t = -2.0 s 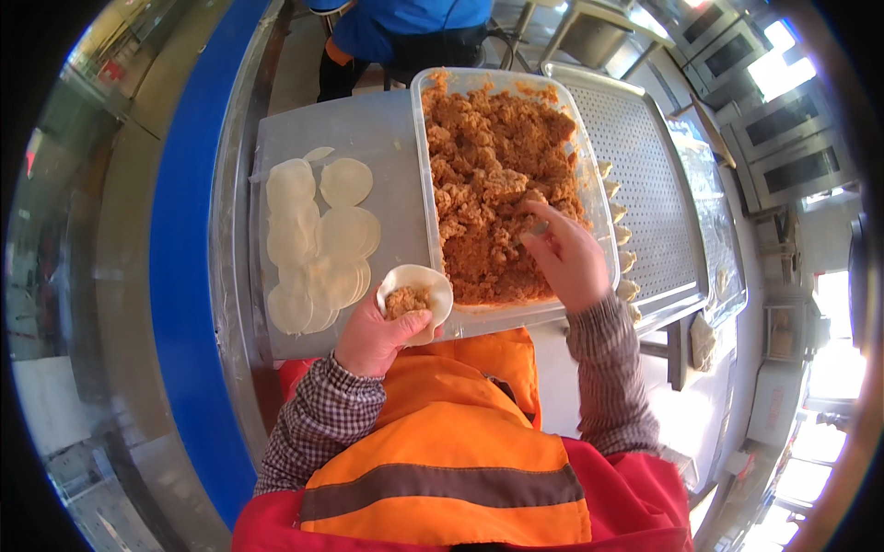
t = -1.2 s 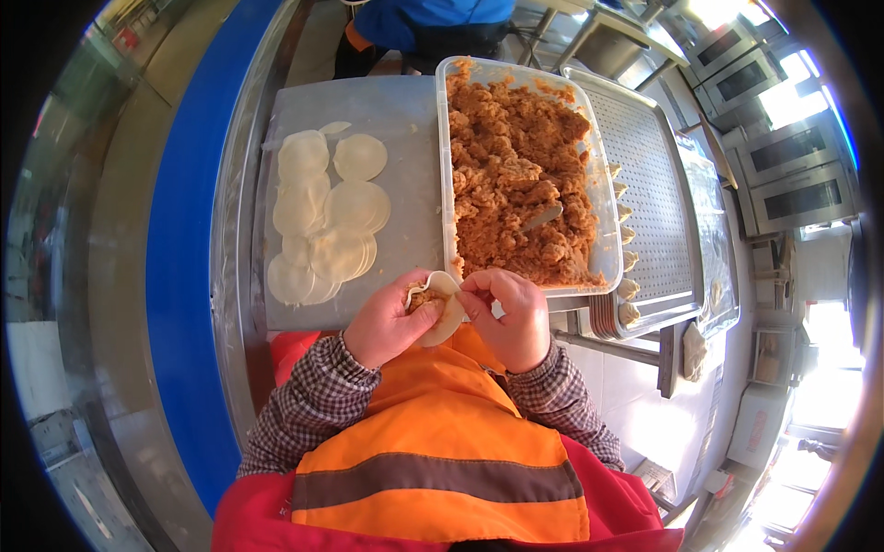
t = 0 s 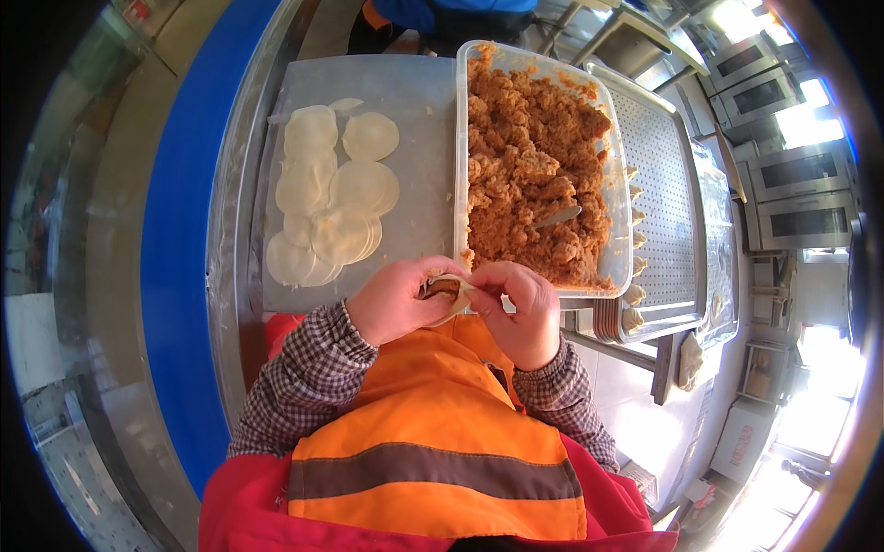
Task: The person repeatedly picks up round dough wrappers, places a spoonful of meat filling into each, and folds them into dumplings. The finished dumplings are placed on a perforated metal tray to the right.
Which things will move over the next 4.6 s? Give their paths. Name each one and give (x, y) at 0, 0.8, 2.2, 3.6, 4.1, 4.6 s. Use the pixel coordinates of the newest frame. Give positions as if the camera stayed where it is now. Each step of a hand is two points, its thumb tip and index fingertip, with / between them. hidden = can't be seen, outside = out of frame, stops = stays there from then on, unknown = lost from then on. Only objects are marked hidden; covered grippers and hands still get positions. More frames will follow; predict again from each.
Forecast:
dough wrapper filled and folded into a dumpling: (446, 294) (442, 289) (440, 284) (451, 298) (442, 302) (517, 275)
left hand: (454, 300)/(464, 275) (449, 294)/(467, 273) (412, 250)/(438, 273) (430, 269)/(431, 284) (429, 259)/(431, 298) (457, 210)/(496, 228)
right hand: (472, 292)/(476, 283) (469, 292)/(472, 281) (443, 292)/(452, 268) (441, 316)/(451, 300) (440, 328)/(446, 313) (482, 315)/(509, 251)

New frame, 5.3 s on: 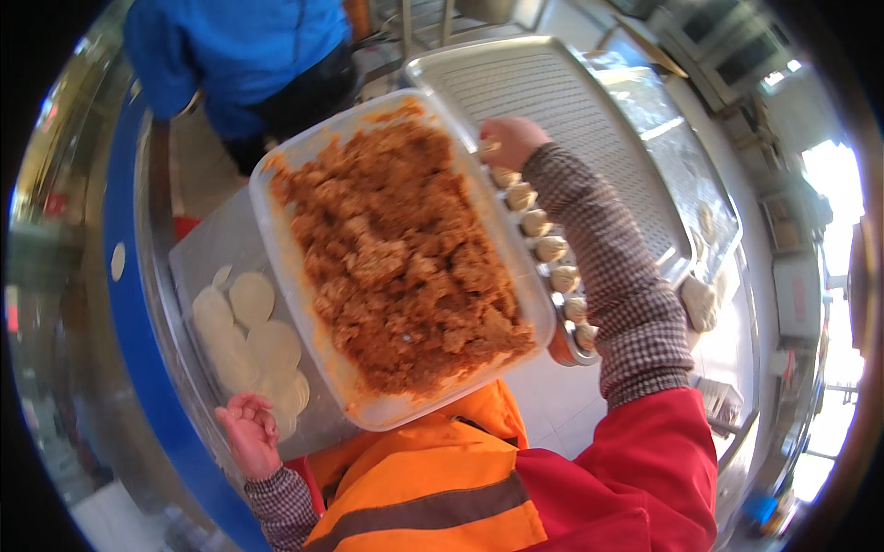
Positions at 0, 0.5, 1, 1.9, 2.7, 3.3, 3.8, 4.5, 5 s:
dough wrapper filled and folded into a dumpling: (117, 261) (117, 261) (117, 261) (148, 361) (283, 403) (303, 429) (270, 437) (299, 485) (315, 494)
metal fork: (407, 335) (407, 335) (411, 340) (370, 344) (462, 353) (434, 391) (416, 342) (381, 343) (381, 343)
left hand: (217, 400)/(252, 390) (257, 427)/(248, 419) (185, 340)/(180, 331) (143, 359)/(143, 357) (266, 357)/(300, 340) (320, 381)/(325, 349) (284, 385)/(298, 359) (342, 431)/(341, 400) (363, 437)/(365, 416)
right hand: (490, 152)/(490, 135) (494, 177)/(472, 151) (440, 330)/(431, 307) (417, 362)/(410, 353) (522, 324)/(499, 325) (513, 359)/(487, 365) (442, 321)/(441, 320) (364, 429)/(361, 419) (363, 439)/(357, 430)

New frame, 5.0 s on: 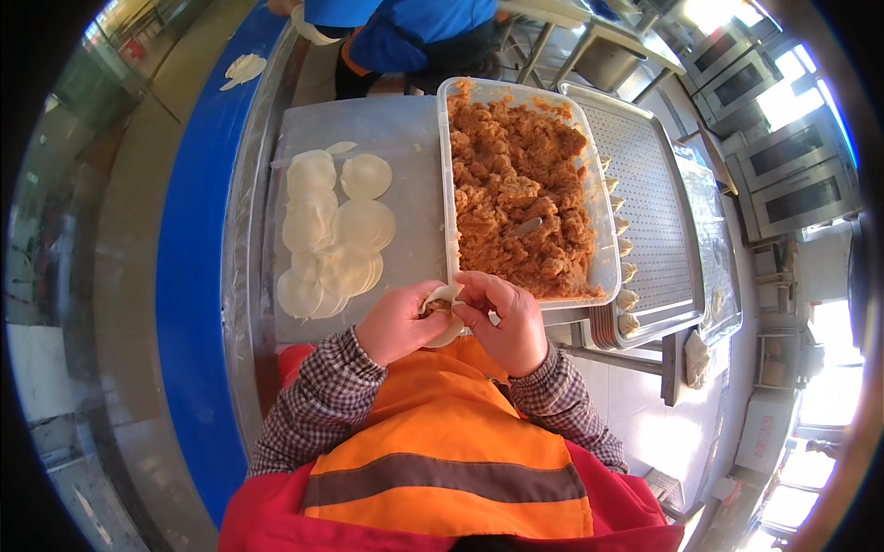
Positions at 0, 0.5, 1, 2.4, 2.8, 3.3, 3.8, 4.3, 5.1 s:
dough wrapper filled and folded into a dumpling: (442, 313) (442, 318) (444, 309) (427, 308) (421, 293) (420, 304) (420, 302) (428, 309) (436, 309)
left hand: (453, 315)/(456, 300) (447, 322)/(453, 301) (440, 306)/(454, 298) (431, 300)/(450, 296) (395, 267)/(428, 285) (400, 274)/(426, 297) (419, 286)/(427, 291) (439, 304)/(433, 297) (429, 270)/(438, 309)
right hand: (461, 311)/(463, 298) (457, 313)/(460, 298) (457, 312)/(463, 295) (448, 313)/(449, 304) (431, 306)/(438, 293) (427, 317)/(433, 301) (429, 319)/(434, 307) (434, 329)/(439, 314) (438, 332)/(444, 318)

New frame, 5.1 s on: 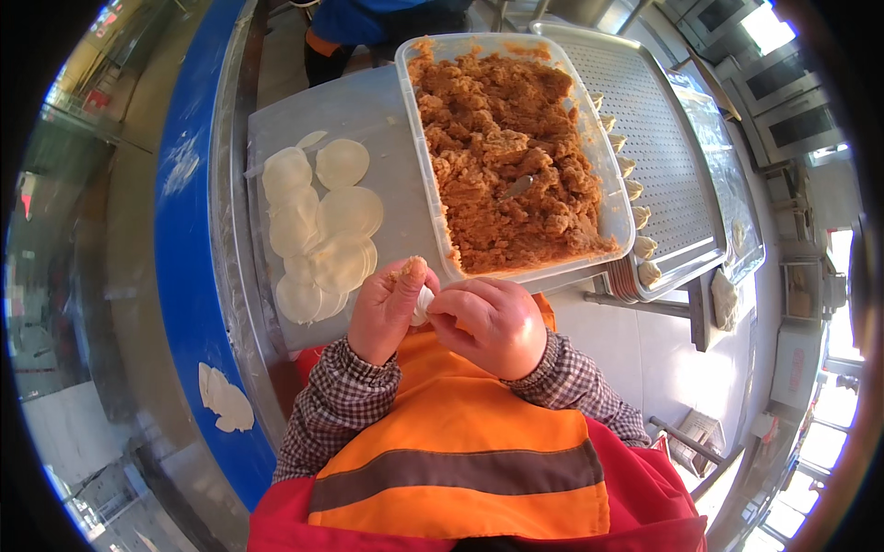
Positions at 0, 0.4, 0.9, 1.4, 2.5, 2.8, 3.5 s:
dough wrapper filled and folded into a dumpling: (423, 305) (513, 256) (585, 77) hidden (593, 84) stops
round dough wrapper: hidden hidden hidden (288, 237) (272, 273) (280, 268) (334, 253)
metal fork: (518, 188) (518, 188) (518, 188) (518, 188) (504, 216) (521, 242) (540, 267)
left hand: (414, 256)/(434, 295) (445, 188)/(500, 194) (268, 233)/(312, 235) (282, 263)/(270, 245) (253, 273)/(258, 253) (249, 278)/(258, 252) (293, 247)/(310, 218)
right hand: (437, 321)/(439, 307) (494, 293)/(496, 235) (578, 86)/(577, 72) (582, 85)/(572, 61) (497, 216)/(493, 205) (508, 248)/(505, 240) (536, 270)/(536, 266)

